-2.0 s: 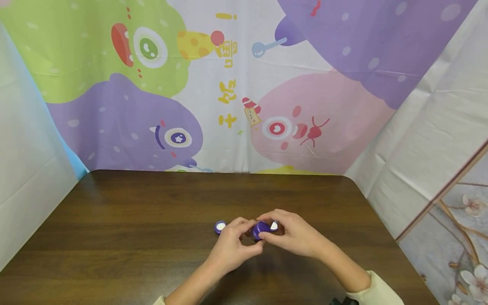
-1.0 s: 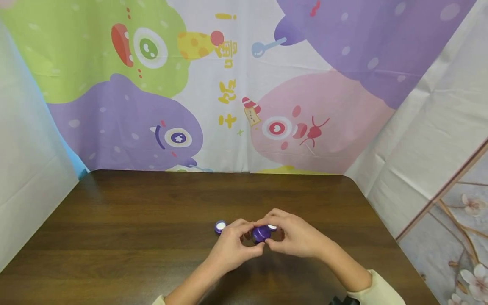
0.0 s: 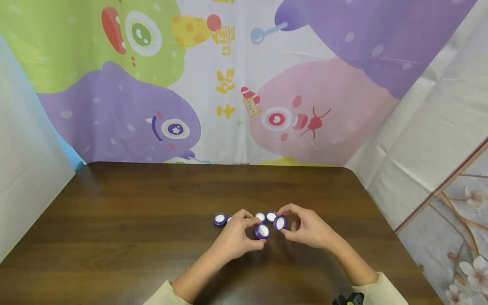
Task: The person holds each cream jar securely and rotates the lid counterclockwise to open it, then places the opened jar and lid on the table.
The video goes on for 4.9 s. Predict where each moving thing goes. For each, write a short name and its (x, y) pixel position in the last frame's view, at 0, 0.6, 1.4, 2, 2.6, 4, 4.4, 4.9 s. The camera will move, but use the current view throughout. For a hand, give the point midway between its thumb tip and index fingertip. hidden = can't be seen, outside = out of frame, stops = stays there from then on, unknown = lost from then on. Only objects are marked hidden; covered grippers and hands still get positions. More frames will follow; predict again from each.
purple jar lid with white lining: (280, 223) (280, 232) (277, 233) (275, 231) (275, 231) (275, 231) hidden hidden
purple cream jar base: hidden hidden hidden (229, 252) (227, 251) (225, 232) stops
purple jar lid with white lining: hidden hidden hidden (229, 248) (227, 246) (230, 228) stops
left hand: (260, 228) (263, 232) (260, 233) (239, 225) (223, 246) (230, 229) stops
right hand: (276, 221) (275, 228) (274, 230) (254, 226) (227, 239) (222, 227) (224, 224) (226, 224)

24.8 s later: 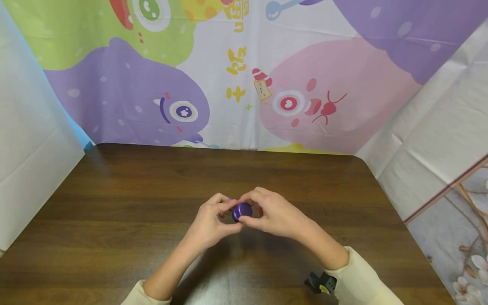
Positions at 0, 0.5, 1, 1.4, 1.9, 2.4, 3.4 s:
purple cream jar base: (237, 215) (236, 215) (235, 215) (234, 214) (236, 216) (237, 218) (225, 223)
purple jar lid with white lining: (243, 211) (242, 210) (241, 209) (240, 209) (242, 212) (243, 214) (242, 223)
left hand: (240, 211) (239, 211) (237, 210) (237, 210) (237, 211) (238, 212) (226, 223)
right hand: (238, 209) (237, 209) (235, 209) (235, 207) (235, 210) (237, 212) (238, 220)

